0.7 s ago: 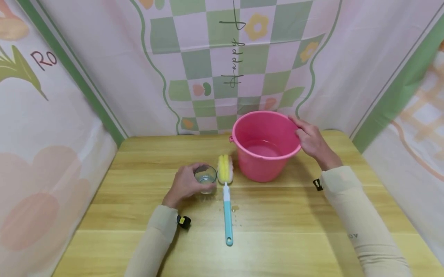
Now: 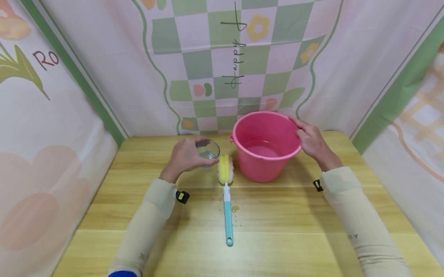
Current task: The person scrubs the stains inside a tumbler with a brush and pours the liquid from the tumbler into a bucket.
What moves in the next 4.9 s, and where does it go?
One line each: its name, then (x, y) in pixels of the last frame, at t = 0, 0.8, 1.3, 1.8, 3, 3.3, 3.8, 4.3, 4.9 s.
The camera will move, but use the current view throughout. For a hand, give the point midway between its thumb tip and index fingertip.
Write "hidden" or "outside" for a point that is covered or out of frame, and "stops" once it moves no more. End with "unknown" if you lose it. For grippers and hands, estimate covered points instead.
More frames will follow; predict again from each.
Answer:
clear glass tumbler: (208, 153) (223, 118) (232, 115) (235, 117) (238, 118) (239, 119) (240, 120) (241, 120) (230, 109)
left hand: (223, 152) (238, 123) (246, 121) (245, 122) (245, 120) (246, 118) (248, 118) (251, 115) (254, 111)

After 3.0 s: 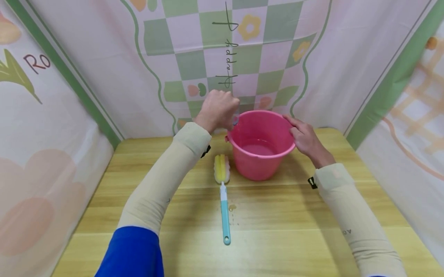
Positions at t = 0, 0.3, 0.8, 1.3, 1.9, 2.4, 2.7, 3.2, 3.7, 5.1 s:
clear glass tumbler: (232, 118) (233, 118) (234, 119) (235, 119) (225, 108) (225, 109) (237, 110) (221, 102) (200, 126) (195, 176)
left hand: (239, 119) (241, 117) (243, 117) (245, 114) (248, 110) (249, 108) (249, 109) (237, 103) (216, 124) (210, 172)

